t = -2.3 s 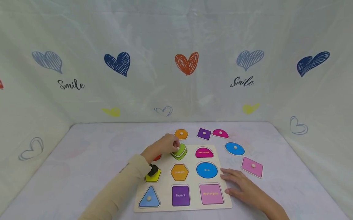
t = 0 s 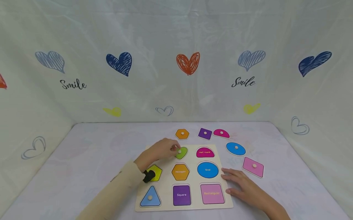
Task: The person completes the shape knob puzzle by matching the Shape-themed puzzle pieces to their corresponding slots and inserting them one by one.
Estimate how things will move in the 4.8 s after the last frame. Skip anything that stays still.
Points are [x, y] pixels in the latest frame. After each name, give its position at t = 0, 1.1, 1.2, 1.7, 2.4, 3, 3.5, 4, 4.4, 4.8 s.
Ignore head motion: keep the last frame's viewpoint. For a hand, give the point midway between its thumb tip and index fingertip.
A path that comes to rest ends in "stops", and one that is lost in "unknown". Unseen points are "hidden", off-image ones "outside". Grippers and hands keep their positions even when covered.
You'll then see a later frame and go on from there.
left hand: [177, 153] [147, 166] [144, 168] [140, 179] [140, 198] unknown
right hand: [221, 186] [222, 186] [222, 186] [222, 186] [222, 186] [221, 179] [214, 161] [204, 148] [194, 140] [185, 134]

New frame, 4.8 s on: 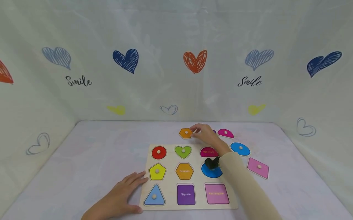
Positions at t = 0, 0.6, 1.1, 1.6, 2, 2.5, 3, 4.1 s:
orange hexagon puzzle piece: [186, 133] [186, 133] [186, 133] [186, 133] [186, 134] [187, 137] [191, 147] [186, 163]
right hand: [189, 133] [185, 133] [184, 133] [184, 133] [184, 134] [186, 136] [190, 147] [185, 165]

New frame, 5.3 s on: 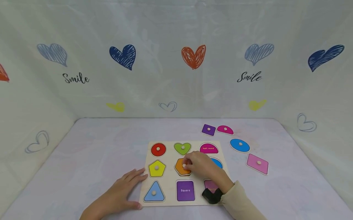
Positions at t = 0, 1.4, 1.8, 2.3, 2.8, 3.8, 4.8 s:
right hand: [182, 168] [182, 169] [182, 169] [182, 168] [182, 167] [193, 150] [207, 132]

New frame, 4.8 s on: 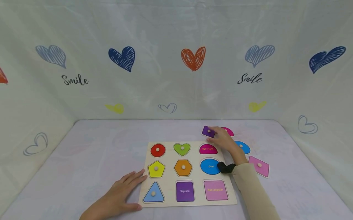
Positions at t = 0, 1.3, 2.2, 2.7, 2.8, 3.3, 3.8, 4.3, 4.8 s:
purple square puzzle piece: [208, 131] [209, 132] [209, 132] [210, 142] [209, 144] [203, 155] [195, 162] [188, 175] [186, 183]
right hand: [207, 134] [207, 132] [209, 132] [209, 142] [208, 144] [201, 156] [195, 165] [186, 178] [183, 186]

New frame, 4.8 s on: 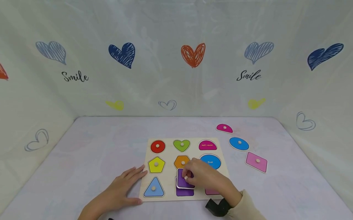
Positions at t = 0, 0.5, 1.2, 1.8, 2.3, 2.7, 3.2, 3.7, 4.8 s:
purple square puzzle piece: [186, 178] [185, 185] stops
right hand: [183, 181] [180, 189] [180, 190] [180, 190] [179, 187] [183, 179] [202, 162] [233, 150] [259, 159]

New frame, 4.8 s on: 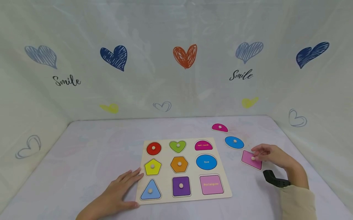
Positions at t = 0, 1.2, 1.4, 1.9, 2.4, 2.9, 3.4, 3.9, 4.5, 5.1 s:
pink rectangle puzzle piece: [252, 160] [252, 160] [252, 160] [251, 159] [245, 157] [234, 158] [221, 163] [212, 169] [210, 172] [209, 177]
right hand: [254, 156] [253, 161] [253, 161] [252, 161] [247, 158] [235, 159] [221, 164] [212, 170] [209, 173] [209, 178]

